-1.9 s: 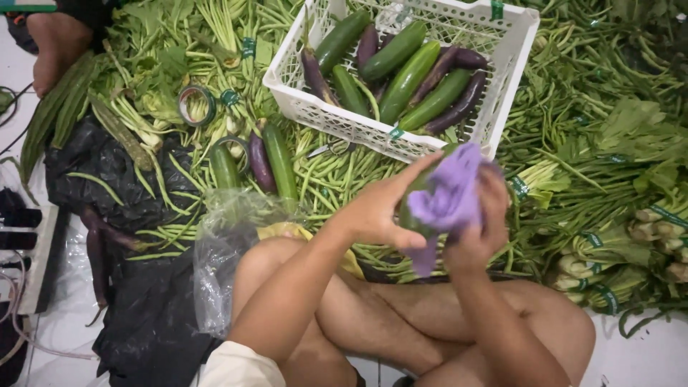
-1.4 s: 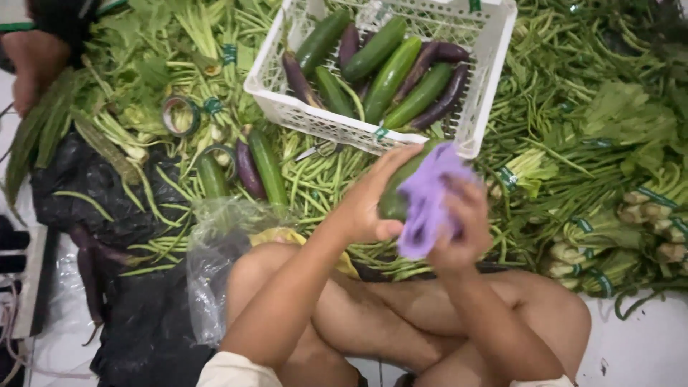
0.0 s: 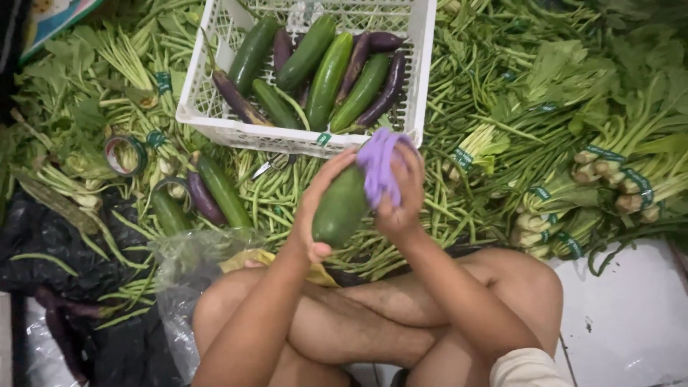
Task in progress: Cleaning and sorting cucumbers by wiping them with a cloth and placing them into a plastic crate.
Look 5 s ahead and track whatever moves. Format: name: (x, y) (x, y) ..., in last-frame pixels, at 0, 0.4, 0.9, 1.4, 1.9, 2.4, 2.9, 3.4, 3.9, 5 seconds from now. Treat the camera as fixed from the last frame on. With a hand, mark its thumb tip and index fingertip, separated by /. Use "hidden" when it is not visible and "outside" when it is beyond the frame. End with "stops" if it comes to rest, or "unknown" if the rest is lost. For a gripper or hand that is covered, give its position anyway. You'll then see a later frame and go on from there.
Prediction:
green cucumber: (344, 202) (316, 195) (356, 184) (337, 205) (355, 203) (377, 201) (384, 170) (392, 137) (378, 162) (378, 199)
purple cloth: (383, 166) (346, 176) (392, 129) (368, 163) (347, 203) (408, 169) (389, 179) (422, 114) (398, 118) (400, 144)
left hand: (325, 263)/(355, 153) (290, 248)/(332, 145) (363, 262)/(340, 158) (333, 254)/(339, 163) (317, 204)/(340, 135) (418, 232)/(389, 119) (377, 212)/(367, 117) (393, 151)/(383, 108) (394, 175)/(377, 102) (385, 206)/(405, 183)
right hand: (381, 186)/(383, 152) (342, 210)/(349, 161) (388, 149)/(422, 105) (348, 180)/(375, 144) (348, 222)/(357, 170) (425, 189)/(427, 142) (386, 204)/(397, 177) (428, 135)/(438, 97) (410, 132)/(401, 114) (401, 166)/(404, 139)

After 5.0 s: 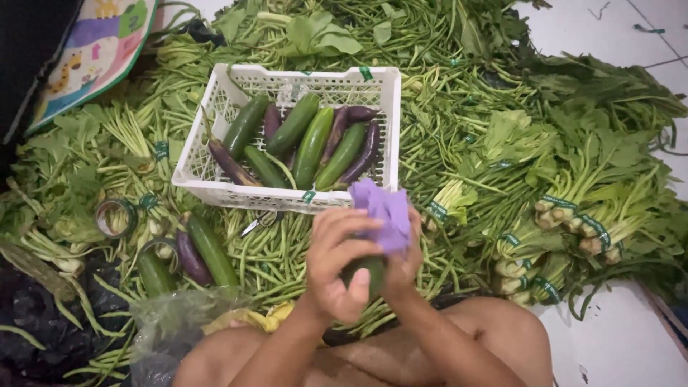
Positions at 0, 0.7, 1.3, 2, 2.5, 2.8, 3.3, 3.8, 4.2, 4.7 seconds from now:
green cucumber: (365, 267) (341, 264) (340, 260) (339, 256) (358, 217) (349, 232) (345, 227) (356, 231) (335, 225) (344, 217)
purple cloth: (383, 216) (372, 243) (352, 236) (403, 260) (455, 190) (391, 208) (397, 211) (403, 205) (378, 206) (426, 185)
left hand: (372, 273)/(388, 251) (351, 286)/(355, 249) (356, 244)/(335, 222) (330, 269)/(328, 251) (362, 222)/(351, 209) (333, 236)/(351, 216) (330, 235)/(341, 216) (356, 245)/(359, 221) (310, 222)/(330, 205) (305, 216)/(327, 204)
right hand: (384, 235)/(385, 212) (371, 267)/(383, 240) (356, 245)/(350, 232) (413, 238)/(407, 232) (486, 199)/(484, 153) (380, 238)/(391, 208) (392, 236)/(403, 204) (394, 213)/(414, 190) (363, 256)/(382, 196) (412, 214)/(451, 171)

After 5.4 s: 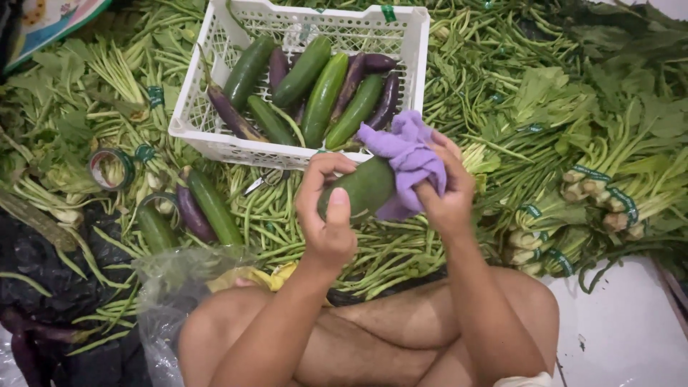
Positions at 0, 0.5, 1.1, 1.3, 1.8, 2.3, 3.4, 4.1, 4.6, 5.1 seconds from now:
green cucumber: (363, 187) (343, 203) (343, 202) (364, 198) (369, 199) (351, 194) (385, 202) (356, 199) (347, 203) (384, 211)
purple cloth: (406, 160) (395, 199) (390, 205) (410, 174) (410, 169) (395, 182) (420, 158) (390, 201) (389, 192) (414, 162)
left hand: (341, 190)/(354, 172) (350, 203)/(364, 174) (345, 205)/(364, 163) (356, 213)/(374, 165) (356, 218)/(373, 162) (320, 200)/(346, 154) (388, 254)/(398, 194) (342, 220)/(360, 170) (336, 214)/(354, 166) (397, 257)/(404, 207)
right hand: (413, 179)/(419, 152) (422, 195)/(399, 168) (378, 226)/(392, 172) (394, 182)/(403, 150) (399, 185)/(406, 160) (383, 202)/(389, 177) (412, 175)/(414, 162) (395, 209)/(387, 193) (392, 202)/(387, 187) (412, 176)/(412, 157)

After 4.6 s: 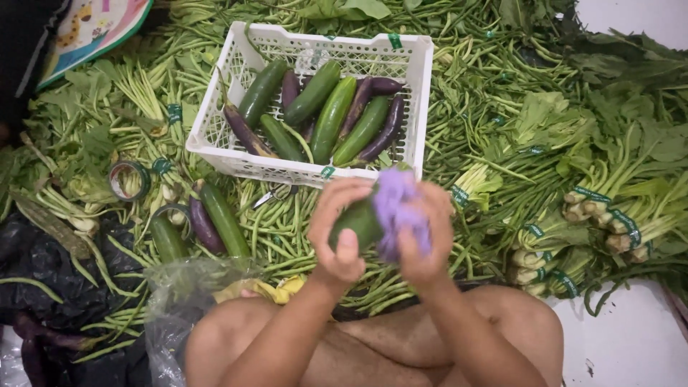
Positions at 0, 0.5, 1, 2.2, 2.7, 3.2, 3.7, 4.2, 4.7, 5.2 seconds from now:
green cucumber: (362, 218) (396, 228) (394, 243) (359, 217) (365, 218) (387, 219) (369, 221) (383, 222) (387, 198) (388, 203)
purple cloth: (400, 211) (424, 184) (417, 202) (399, 200) (407, 191) (422, 187) (407, 201) (412, 229) (416, 206) (423, 203)
left hand: (352, 228)/(370, 184) (408, 272)/(415, 225) (409, 281)/(409, 234) (341, 232)/(359, 198) (349, 244)/(364, 207) (386, 257)/(392, 215) (348, 243)/(365, 209) (371, 250)/(392, 221) (369, 211)/(379, 166) (389, 247)/(414, 185)
right hand: (403, 220)/(398, 206) (422, 197)/(422, 179) (418, 206)/(416, 192) (396, 214)/(400, 197) (398, 209)/(399, 190) (418, 202)/(409, 178) (407, 214)/(399, 197) (409, 242)/(398, 218) (413, 211)/(408, 190) (412, 210)/(412, 181)

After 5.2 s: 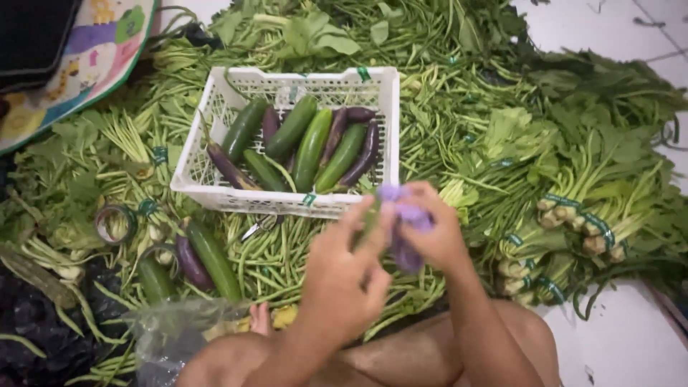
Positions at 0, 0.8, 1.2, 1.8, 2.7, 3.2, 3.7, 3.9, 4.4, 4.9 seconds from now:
green cucumber: (369, 223) (358, 228) (365, 235) (363, 239) (364, 237) (356, 240) stops
purple cloth: (406, 221) (396, 220) (399, 212) (391, 225) (393, 228) (387, 229) (391, 219) (396, 212) (393, 210) (396, 203)
left hand: (373, 264)/(389, 204) (372, 240)/(366, 212) (386, 256)/(382, 227) (385, 256)/(381, 225) (394, 263)/(391, 232) (374, 252)/(373, 232) (371, 243)/(369, 226) (369, 243)/(369, 228) (373, 244)/(370, 230) (378, 246)/(374, 232)
right hand: (397, 229)/(395, 201) (391, 222)/(390, 206) (408, 209)/(394, 199) (401, 239)/(390, 231) (400, 242)/(387, 234) (404, 242)/(381, 232) (392, 228)/(385, 221) (400, 211)/(391, 206) (384, 224)/(384, 209) (390, 212)/(389, 202)

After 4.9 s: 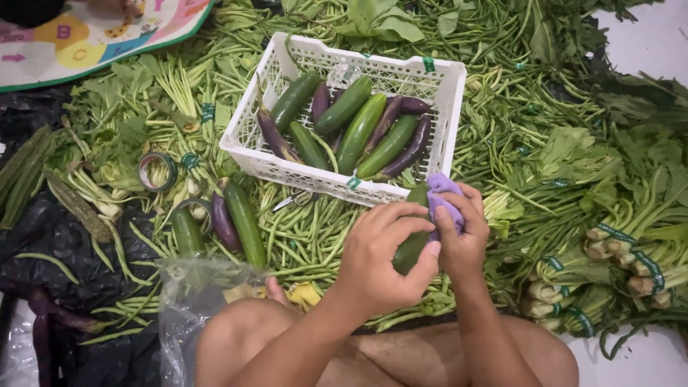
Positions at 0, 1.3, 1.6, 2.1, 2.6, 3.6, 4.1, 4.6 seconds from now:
green cucumber: (413, 233) (402, 229) (402, 232) (404, 234) (403, 229) (392, 219) (395, 226) (397, 224)
purple cloth: (444, 202) (436, 213) (436, 210) (432, 217) (439, 208) (420, 233) (430, 222) (432, 220)
left hand: (438, 244)/(434, 229) (424, 231)/(423, 222) (427, 235)/(423, 224) (423, 235)/(423, 232) (420, 231)/(421, 228) (394, 216)/(397, 215) (410, 226)/(410, 225) (407, 224)/(412, 224)
right hand: (438, 210)/(436, 200) (425, 229)/(423, 211) (430, 223)/(425, 208) (427, 235)/(421, 220) (433, 216)/(430, 208) (434, 250)/(419, 227) (427, 243)/(419, 212) (437, 223)/(427, 199)

